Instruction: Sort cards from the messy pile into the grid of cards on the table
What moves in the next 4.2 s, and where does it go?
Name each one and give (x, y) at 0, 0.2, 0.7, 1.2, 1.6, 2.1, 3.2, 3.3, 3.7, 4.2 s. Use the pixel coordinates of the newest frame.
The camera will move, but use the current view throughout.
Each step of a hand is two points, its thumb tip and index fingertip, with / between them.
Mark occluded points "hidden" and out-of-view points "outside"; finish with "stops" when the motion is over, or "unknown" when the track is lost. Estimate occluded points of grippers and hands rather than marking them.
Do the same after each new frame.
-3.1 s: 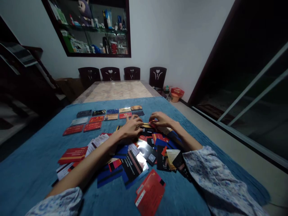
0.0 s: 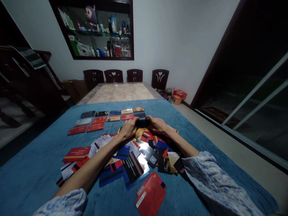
black card: (143, 123) (143, 123) (142, 121) (142, 121) (142, 115) stops
left hand: (135, 127)/(139, 121) (135, 127)/(139, 120) (136, 127)/(139, 118) (136, 126)/(138, 117) (136, 120)/(138, 113) (136, 118)/(138, 113) (135, 119)/(137, 116) (135, 119)/(137, 116) (135, 119)/(138, 117) (136, 119)/(139, 119)
right hand: (151, 126)/(145, 119) (150, 127)/(145, 119) (150, 126)/(144, 117) (149, 125)/(144, 116) (148, 119)/(144, 112) (147, 117)/(143, 112) (147, 117)/(143, 114) stops

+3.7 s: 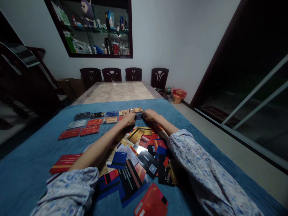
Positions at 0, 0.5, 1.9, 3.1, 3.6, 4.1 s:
orange-gold card: (136, 136) (136, 136) (136, 137) (134, 129) (134, 127) (137, 125)
left hand: (133, 121)/(136, 119) (134, 121)/(138, 120) (137, 143)/(131, 142) (124, 131)/(130, 132) (125, 132)/(131, 132) (127, 128)/(130, 125)
right hand: (146, 119)/(141, 117) (146, 118)/(141, 116) (142, 134)/(136, 134) (141, 128)/(139, 128) (139, 124)/(138, 123) (138, 123)/(135, 120)

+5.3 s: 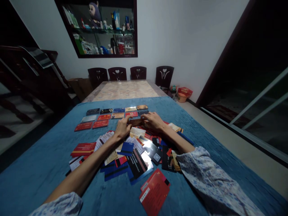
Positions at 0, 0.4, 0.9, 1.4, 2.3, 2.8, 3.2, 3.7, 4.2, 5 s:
orange-gold card: (135, 121) (135, 121) (137, 120) (139, 121) (143, 109) (143, 106) stops
left hand: (130, 125)/(133, 118) (130, 126)/(133, 120) (132, 125)/(135, 117) (133, 126)/(136, 119) (138, 114)/(139, 111) (139, 110)/(139, 108) (138, 109)/(138, 109) (138, 110)/(138, 109) (138, 111)/(138, 110) (140, 108)/(140, 105)
right hand: (145, 122)/(141, 119) (143, 124)/(139, 118) (143, 124)/(140, 116) (144, 126)/(141, 118) (149, 113)/(147, 110) (148, 109)/(147, 107) (147, 108)/(146, 107) (147, 108)/(145, 108) (147, 109)/(144, 107) (148, 108)/(145, 104)

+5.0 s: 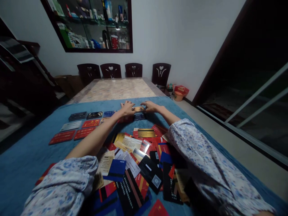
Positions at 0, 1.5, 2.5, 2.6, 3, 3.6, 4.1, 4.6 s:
pale gold card: hidden (173, 141) (170, 134) (170, 134) (170, 132) (169, 131) (172, 129) (171, 127)
left hand: (135, 111)/(135, 107) (167, 137)/(168, 138) (164, 136)/(163, 139) (164, 135)/(163, 138) (163, 130)/(164, 133) (160, 129)/(162, 131) stops
right hand: (145, 110)/(140, 105) (172, 132)/(168, 132) (172, 134)/(166, 132) (172, 133)/(166, 132) (172, 128)/(168, 128) (175, 131)/(168, 129) (172, 131)/(168, 129) unknown

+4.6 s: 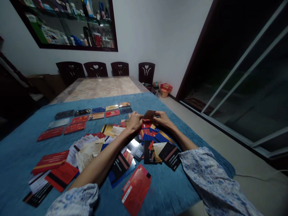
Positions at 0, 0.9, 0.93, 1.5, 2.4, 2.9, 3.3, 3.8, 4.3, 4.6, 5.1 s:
pale gold card: (149, 115) (147, 116) (147, 116) (146, 117) (144, 117) (140, 115) (128, 113) (117, 108) (110, 106) stops
left hand: (142, 118)/(144, 122) (140, 117)/(144, 112) (139, 117)/(144, 112) (139, 119)/(142, 116) (140, 120)/(141, 116) (135, 121)/(136, 115) (124, 118)/(126, 114) (114, 113)/(114, 111) (107, 111)/(108, 109) (107, 112)/(108, 111) (105, 113)/(107, 113)

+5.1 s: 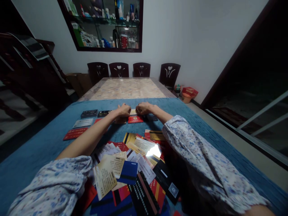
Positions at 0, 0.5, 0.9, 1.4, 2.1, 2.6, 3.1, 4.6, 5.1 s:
gold card with black stripe: (155, 135) (155, 135) (155, 135) (155, 135) (155, 135) (155, 135) (155, 135) (157, 129) (156, 126)
left hand: (127, 116)/(128, 116) (129, 115)/(130, 114) (129, 114)/(132, 112) (129, 115)/(132, 113) (131, 113)/(134, 110) (137, 117)/(139, 120) (148, 129)/(148, 131) (149, 129)/(152, 130) (147, 127)/(151, 128)
right hand: (141, 113)/(137, 113) (141, 114)/(135, 113) (139, 113)/(135, 113) (140, 114)/(136, 113) (140, 112)/(135, 110) (146, 114)/(144, 116) (160, 127)/(155, 127) (161, 129)/(161, 133) (163, 130)/(159, 129)

